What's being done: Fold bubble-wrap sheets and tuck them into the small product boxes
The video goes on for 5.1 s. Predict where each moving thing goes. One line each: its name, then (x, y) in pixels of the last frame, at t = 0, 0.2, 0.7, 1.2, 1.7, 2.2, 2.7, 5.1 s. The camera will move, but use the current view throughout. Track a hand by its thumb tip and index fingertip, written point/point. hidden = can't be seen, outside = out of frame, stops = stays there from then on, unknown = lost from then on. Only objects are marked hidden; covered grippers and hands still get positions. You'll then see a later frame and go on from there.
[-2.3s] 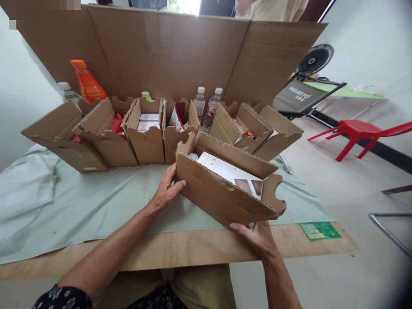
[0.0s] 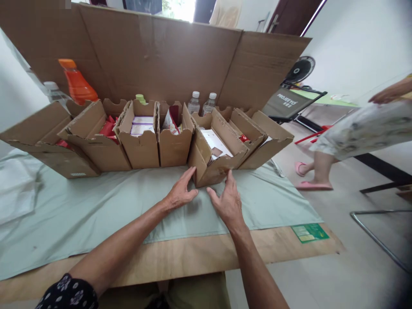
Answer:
cardboard box with white carton inside: (216, 152) (215, 150) (210, 139) (213, 123) stops
cardboard box with red-and-white packet inside: (175, 135) (175, 135) (175, 135) (175, 135) (176, 151) (220, 216) (183, 195) hidden
clear bubble-wrap sheet: (14, 193) (14, 193) (14, 193) (14, 193) (14, 193) (14, 193) (14, 193) outside
left hand: (195, 190)/(196, 167) (194, 190)/(195, 169) (193, 190)/(196, 171) (191, 189)/(197, 182) (159, 194)/(166, 192) (157, 218)/(156, 197) (144, 225)/(142, 205) outside/(4, 201)
right hand: (208, 188)/(226, 171) (204, 192)/(210, 174) (197, 175)/(202, 158) (183, 145)/(182, 126) (187, 165)/(183, 163) (295, 246)/(302, 217) (208, 223)/(210, 210) unknown

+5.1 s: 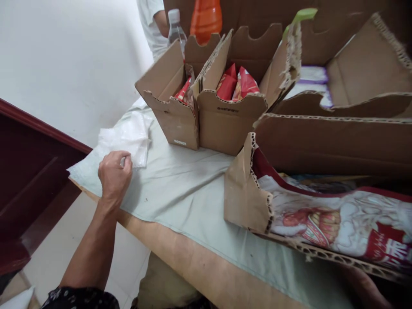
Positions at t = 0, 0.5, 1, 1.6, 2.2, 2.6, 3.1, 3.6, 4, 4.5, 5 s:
cardboard box with red-and-white packet inside: hidden (368, 214) outside stops
clear bubble-wrap sheet: (126, 144) (100, 162) hidden hidden outside outside outside outside outside outside outside
left hand: (126, 158)/(130, 157) (80, 158)/(91, 151) (22, 267)/(28, 266) outside (166, 255)/(173, 240) (211, 303)/(224, 287) (198, 297)/(209, 288) (200, 292)/(209, 285) outside (197, 275)/(197, 249) outside/(224, 305)

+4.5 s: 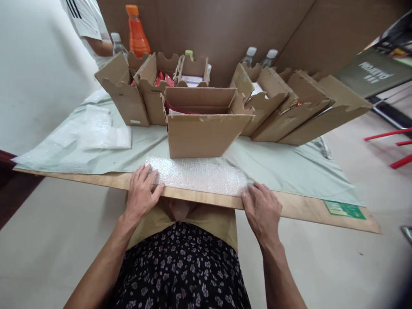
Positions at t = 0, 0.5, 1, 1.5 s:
clear bubble-wrap sheet: (198, 176) (197, 176) (176, 171) (180, 172)
left hand: (162, 182)/(159, 172) (173, 191)/(175, 183) (170, 185)/(171, 174) (175, 180)/(178, 172)
right hand: (243, 191)/(245, 185) (240, 191)/(243, 188) (186, 187)/(186, 178) (199, 177)/(203, 169)

